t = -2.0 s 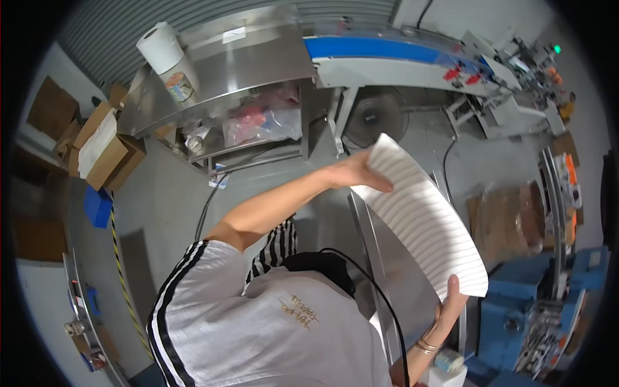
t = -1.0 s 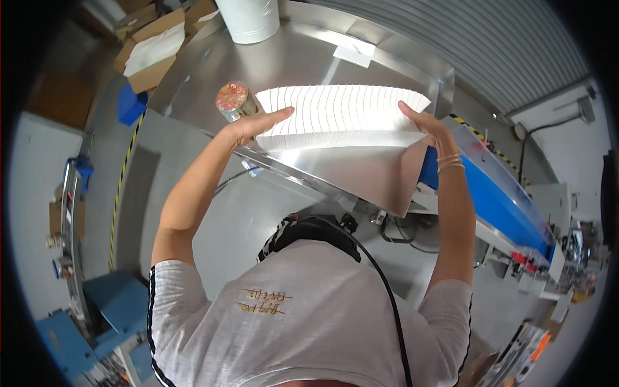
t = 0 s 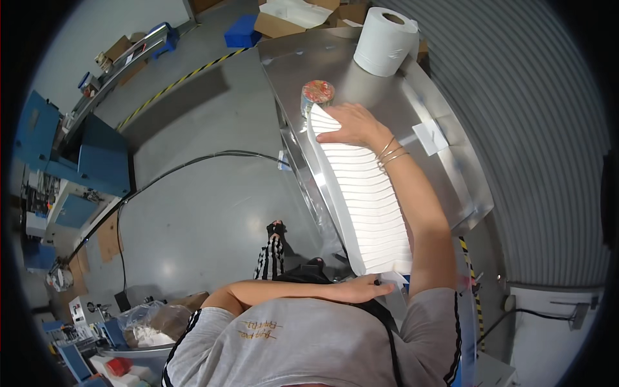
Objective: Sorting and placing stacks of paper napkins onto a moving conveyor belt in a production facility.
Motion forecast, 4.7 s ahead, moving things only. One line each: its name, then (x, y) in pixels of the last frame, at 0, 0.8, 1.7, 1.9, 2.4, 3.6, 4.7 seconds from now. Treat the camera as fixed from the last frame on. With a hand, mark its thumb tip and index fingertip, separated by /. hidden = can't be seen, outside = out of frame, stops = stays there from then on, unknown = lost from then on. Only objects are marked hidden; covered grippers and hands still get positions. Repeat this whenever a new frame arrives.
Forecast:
long row of white napkins: (366, 198) (362, 192) (365, 181) stops
small white napkin stack: hidden hidden (414, 279) (410, 279) (440, 307) (464, 383) hidden
small white napkin stack: hidden hidden hidden hidden hidden (455, 301) (496, 383)
left hand: (387, 287)/(386, 272) (378, 300)/(385, 283) (374, 262)/(390, 257) (377, 261)/(392, 249) (372, 253)/(388, 250) (368, 238)/(385, 230) (366, 234)/(382, 233)
right hand: (323, 139)/(329, 114) (389, 263)/(404, 246) (390, 269)/(406, 255) (394, 269)/(403, 263) (445, 303)/(457, 311) (426, 269)/(423, 270) (427, 281)/(443, 281)

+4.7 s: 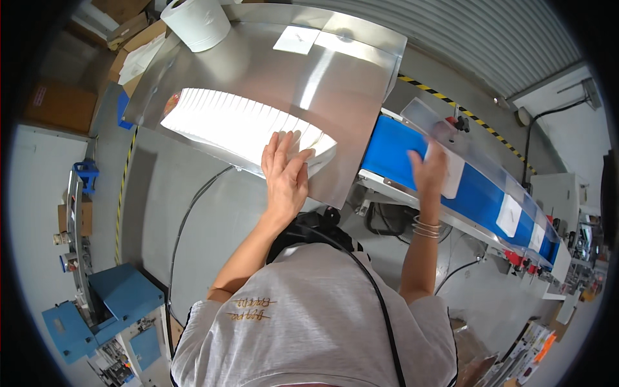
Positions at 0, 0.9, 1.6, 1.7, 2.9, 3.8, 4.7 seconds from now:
small white napkin stack: hidden (324, 153) (440, 165) (440, 165) (440, 165) (440, 165) hidden
small white napkin stack: hidden hidden hidden hidden (380, 142) (516, 186) (516, 186)
small white napkin stack: hidden hidden hidden hidden hidden (400, 145) (511, 195)
left hand: (299, 166)/(309, 153) (299, 165)/(308, 154) (289, 158)/(296, 146) (290, 158)/(297, 145) (274, 150)/(279, 135) (269, 145)/(273, 130) (262, 142)/(264, 125)
right hand: (408, 155)/(423, 142) (329, 165)/(330, 135) (341, 154)/(343, 128) (334, 155)/(335, 128) (397, 139)/(403, 144) (414, 144)/(425, 146) (363, 133)/(366, 132)

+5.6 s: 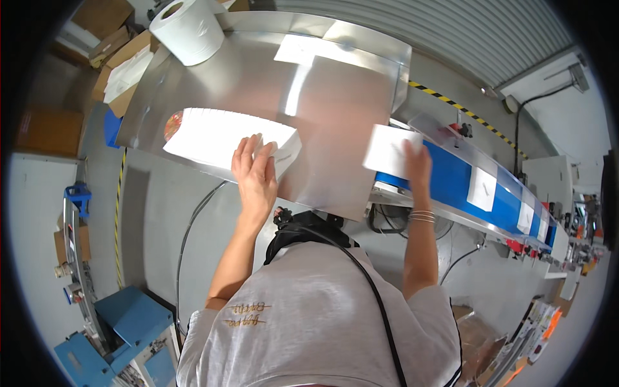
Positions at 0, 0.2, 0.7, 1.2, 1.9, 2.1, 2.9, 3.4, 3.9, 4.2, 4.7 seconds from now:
small white napkin stack: (392, 151) (425, 163) (489, 192) (489, 192) (489, 192) (489, 192) hidden hidden hidden hidden hidden
small white napkin stack: hidden hidden (298, 156) (269, 175) (242, 128) (245, 131) (436, 167) (501, 203) stops
small white napkin stack: hidden hidden hidden hidden hidden hidden hidden (272, 144) (481, 184) stops
small white napkin stack: hidden hidden hidden hidden hidden hidden hidden hidden (276, 144) (279, 150) (492, 194)
left hand: (268, 162)/(271, 147) (271, 162)/(276, 148) (268, 157)/(265, 139) (275, 163)/(269, 150) (274, 168)/(278, 155) (275, 170)/(280, 158) (268, 157)/(267, 143) (265, 158)/(261, 139) (258, 159)/(263, 146) (257, 156)/(257, 138) (249, 155)/(252, 143)
right hand: (402, 144)/(409, 148) (414, 146)/(438, 141) (326, 153)/(325, 139) (305, 166)/(296, 157) (302, 154)/(301, 129) (302, 157)/(298, 134) (415, 143)/(437, 137) (320, 153)/(319, 141) (388, 145)/(403, 131) (298, 144)/(296, 128) (407, 144)/(421, 136)

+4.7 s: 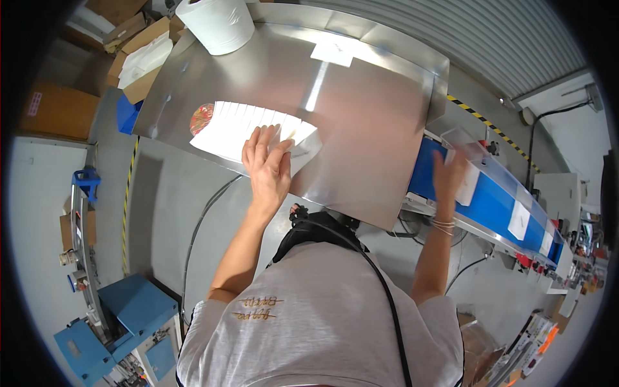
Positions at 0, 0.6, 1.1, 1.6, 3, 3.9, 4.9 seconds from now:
small white napkin stack: hidden (403, 155) (476, 188) (476, 188) (476, 188) hidden hidden
small white napkin stack: hidden hidden (302, 146) (429, 160) (531, 228) (531, 228) hidden
small white napkin stack: hidden hidden hidden hidden (447, 169) (511, 211) hidden
small white napkin stack: hidden hidden hidden hidden hidden (424, 157) (532, 228)
left hand: (283, 157)/(288, 144) (273, 152)/(275, 136) (281, 156)/(285, 143) (268, 148)/(272, 135) (259, 144)/(262, 128) (249, 145)/(253, 130) (240, 140)/(243, 124)
right hand: (435, 155)/(450, 148) (419, 150)/(421, 155) (325, 151)/(324, 126) (440, 160)/(443, 159) (452, 165)/(465, 162) (438, 159)/(445, 154) (400, 143)/(402, 145)

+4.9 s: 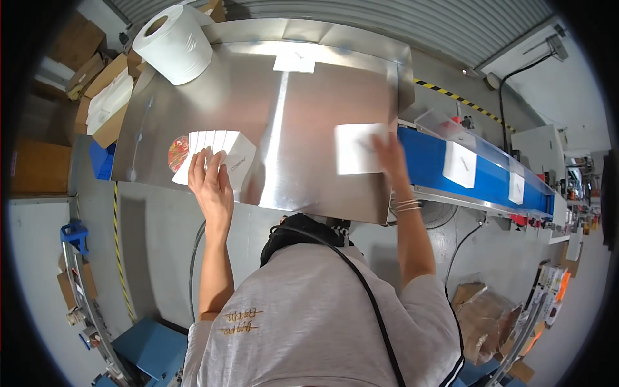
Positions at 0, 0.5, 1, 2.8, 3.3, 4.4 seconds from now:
small white napkin stack: (361, 148) (444, 163) (444, 163) (444, 163) hidden hidden
small white napkin stack: hidden hidden (140, 171) (416, 174) stops
small white napkin stack: hidden hidden hidden (236, 146) (231, 149) (287, 155)
left hand: (220, 170)/(220, 154) (226, 174)/(222, 156) (228, 171)/(228, 156) (219, 177)/(220, 159) (220, 172)/(217, 159) (207, 173)/(185, 158)
right hand: (374, 139)/(377, 140) (319, 141)/(320, 120) (253, 153)/(242, 133) (254, 146)/(247, 128) (244, 152)/(235, 134) (305, 141)/(309, 138)

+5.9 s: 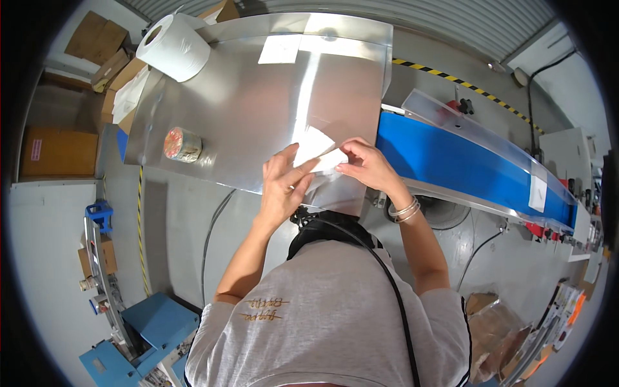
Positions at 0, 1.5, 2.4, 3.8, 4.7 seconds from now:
long row of white napkins: (311, 147) (303, 148) (381, 172) (498, 170) (498, 170)
small white napkin stack: (331, 161) (540, 193) (540, 193) hidden hidden
small white napkin stack: hidden (441, 154) (544, 199) (544, 199) hidden
left hand: (310, 178)/(315, 161) (288, 163)/(296, 151) (389, 161)/(401, 149) (336, 174)/(339, 162) (340, 193)/(344, 193)
right hand: (340, 167)/(340, 149) (443, 145)/(447, 146) (438, 164)/(408, 154) (408, 235)/(408, 238) (299, 263)/(298, 263)

